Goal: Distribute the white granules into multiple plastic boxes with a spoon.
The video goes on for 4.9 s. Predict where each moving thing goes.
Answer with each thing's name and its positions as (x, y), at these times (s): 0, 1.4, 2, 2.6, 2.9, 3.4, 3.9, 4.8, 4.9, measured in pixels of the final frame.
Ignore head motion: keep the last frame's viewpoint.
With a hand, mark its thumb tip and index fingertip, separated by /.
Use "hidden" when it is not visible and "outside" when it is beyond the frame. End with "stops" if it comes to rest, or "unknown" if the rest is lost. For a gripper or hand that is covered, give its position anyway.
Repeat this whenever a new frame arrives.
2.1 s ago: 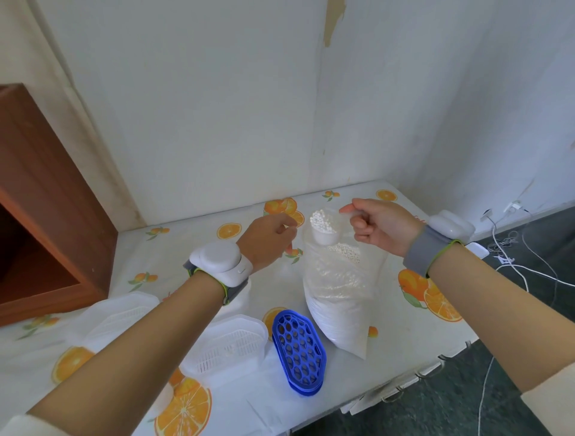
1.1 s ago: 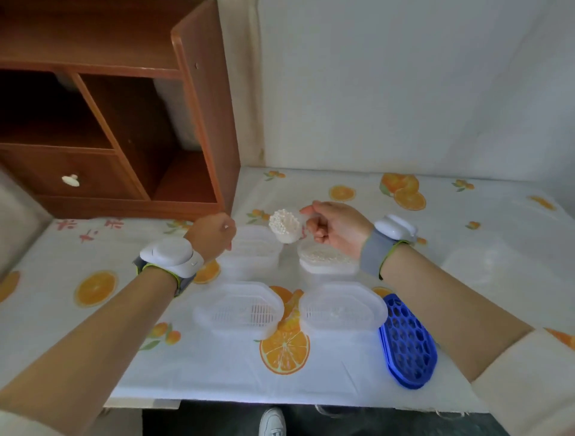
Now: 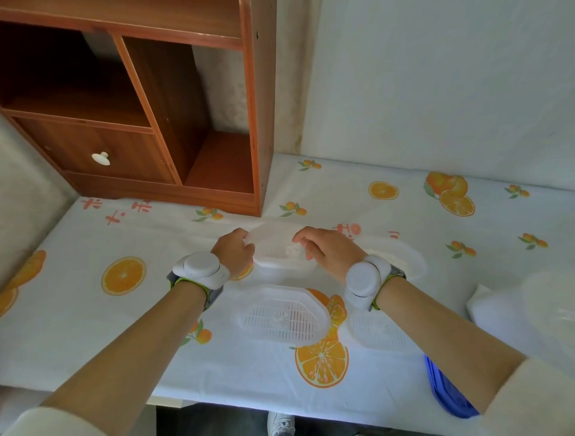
translucent plastic scoop: (295, 251) (443, 205) outside outside (574, 314) outside outside (520, 205) (470, 203)
left hand: (249, 242)/(250, 238) (364, 205)/(357, 203) outside outside outside outside outside (453, 214)/(450, 207) (407, 209)/(406, 204)
right hand: (304, 237)/(293, 237) (473, 186)/(455, 192) outside outside/(570, 280) outside outside outside outside/(569, 188) (525, 167)/(509, 186)

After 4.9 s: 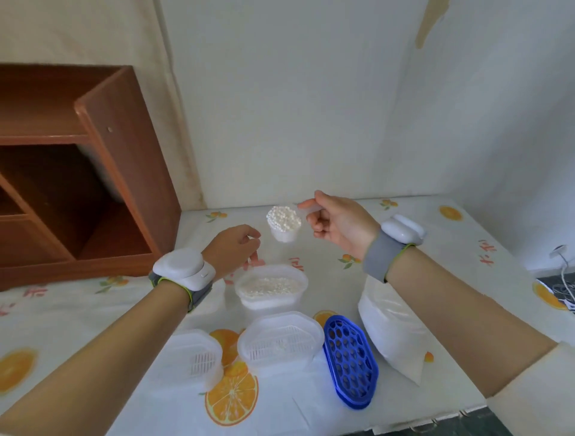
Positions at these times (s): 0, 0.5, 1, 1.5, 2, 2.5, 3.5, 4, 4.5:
translucent plastic scoop: (285, 224) (193, 275) (166, 300) (194, 285) (216, 260) (385, 216) (392, 290) (400, 260) (401, 237)
left hand: (257, 238)/(262, 234) (148, 280)/(144, 277) (147, 297)/(152, 298) (146, 299)/(151, 297) (162, 282)/(166, 276) (325, 232)/(327, 235) (378, 242)/(388, 242) (377, 241)/(381, 245) (372, 231)/(376, 232)
right hand: (313, 192)/(300, 207) (210, 246)/(200, 259) (174, 286)/(167, 288) (208, 284)/(196, 281) (233, 247)/(220, 252) (403, 186)/(394, 200) (393, 249)/(391, 271) (423, 224)/(416, 243) (431, 202)/(424, 218)

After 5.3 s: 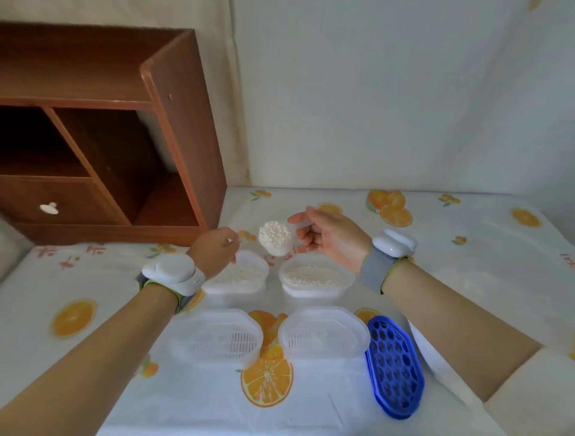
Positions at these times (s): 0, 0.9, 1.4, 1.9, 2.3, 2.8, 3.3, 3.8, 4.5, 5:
translucent plastic scoop: (277, 238) (218, 275) (235, 267) (282, 232) (471, 224) (469, 248) (468, 269) (467, 287) (489, 261) (474, 237)
left hand: (235, 237)/(240, 237) (193, 269)/(194, 264) (189, 272)/(191, 264) (239, 246)/(241, 236) (383, 231)/(380, 225) (462, 246)/(453, 262) (472, 245)/(470, 262) (469, 244)/(459, 267) (472, 240)/(466, 265) (436, 228)/(440, 235)
right hand: (304, 209)/(288, 223) (227, 266)/(218, 266) (248, 267)/(237, 266) (298, 225)/(281, 229) (504, 178)/(489, 208) (485, 258)/(468, 253) (484, 268)/(493, 296) (492, 245)/(482, 264) (525, 225)/(519, 243) (512, 195)/(507, 214)

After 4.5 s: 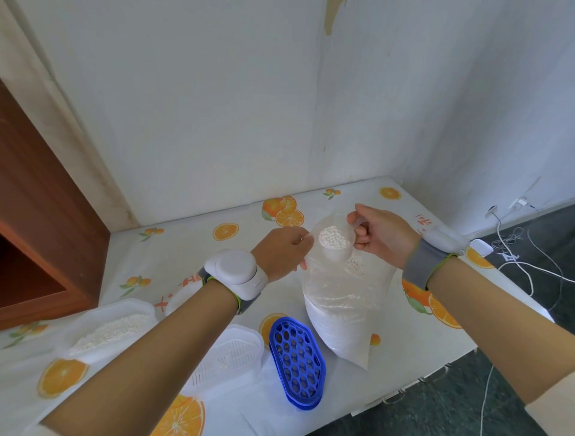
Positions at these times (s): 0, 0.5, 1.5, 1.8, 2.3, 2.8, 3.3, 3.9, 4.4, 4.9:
translucent plastic scoop: (335, 243) (312, 227) (82, 388) (73, 416) (105, 412) (93, 409) (196, 292) (335, 259) (332, 264) (329, 269)
left hand: (312, 229)/(310, 252) (282, 227)/(291, 231) (40, 398)/(42, 385) (38, 417)/(53, 410) (34, 421)/(46, 415) (8, 429)/(32, 411) (144, 322)/(158, 315) (325, 234)/(317, 257) (313, 249)/(317, 247) (310, 250)/(315, 248)
right hand: (353, 206)/(348, 222) (330, 185)/(325, 203) (99, 335)/(84, 369) (76, 379)/(73, 399) (113, 403)/(102, 410) (109, 398)/(93, 407) (212, 254)/(199, 279) (348, 227)/(343, 244) (324, 259)/(325, 267) (344, 226)/(335, 247)

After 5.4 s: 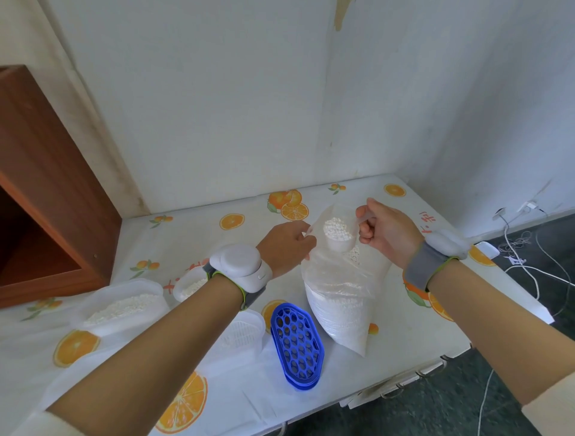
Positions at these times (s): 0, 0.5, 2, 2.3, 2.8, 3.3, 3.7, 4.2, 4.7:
translucent plastic scoop: (339, 233) (295, 215) (99, 383) (118, 372) (113, 344) (253, 224) (332, 238) (330, 252) (327, 265)
left hand: (312, 232)/(317, 233) (263, 231)/(267, 226) (49, 381)/(60, 384) (49, 384)/(57, 390) (35, 380)/(50, 373) (186, 257)/(195, 261) (326, 213)/(308, 239) (318, 227)/(318, 247) (313, 228)/(311, 249)
right hand: (365, 199)/(355, 216) (325, 177)/(313, 195) (109, 375)/(97, 381) (129, 363)/(115, 370) (129, 337)/(113, 344) (268, 175)/(261, 205) (339, 216)/(338, 229) (326, 245)/(321, 248) (337, 226)/(331, 247)

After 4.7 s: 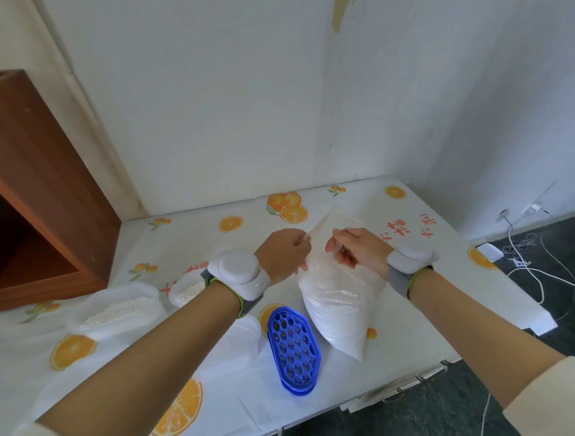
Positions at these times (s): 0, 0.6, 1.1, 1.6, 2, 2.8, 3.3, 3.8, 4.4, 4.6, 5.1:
translucent plastic scoop: (323, 270) (335, 238) (302, 223) (152, 288) (92, 360) (110, 383) (103, 367) (174, 270) (326, 254) (326, 261) hidden
left hand: (308, 232)/(306, 253) (305, 232)/(308, 251) (267, 232)/(277, 235) (103, 308)/(118, 309) (46, 380)/(47, 375) (39, 395)/(50, 381) (29, 397)/(42, 385) (135, 300)/(147, 294) (325, 224)/(307, 249) (312, 230)/(310, 251) (305, 231)/(305, 250)
right hand: (333, 229)/(327, 251) (360, 203)/(352, 220) (330, 184)/(322, 202) (182, 246)/(164, 266) (113, 319)/(97, 343) (121, 369)/(107, 375) (122, 362)/(104, 368) (196, 238)/(180, 259) (333, 228)/(330, 234) (333, 239)/(324, 240) (317, 250)/(327, 269)

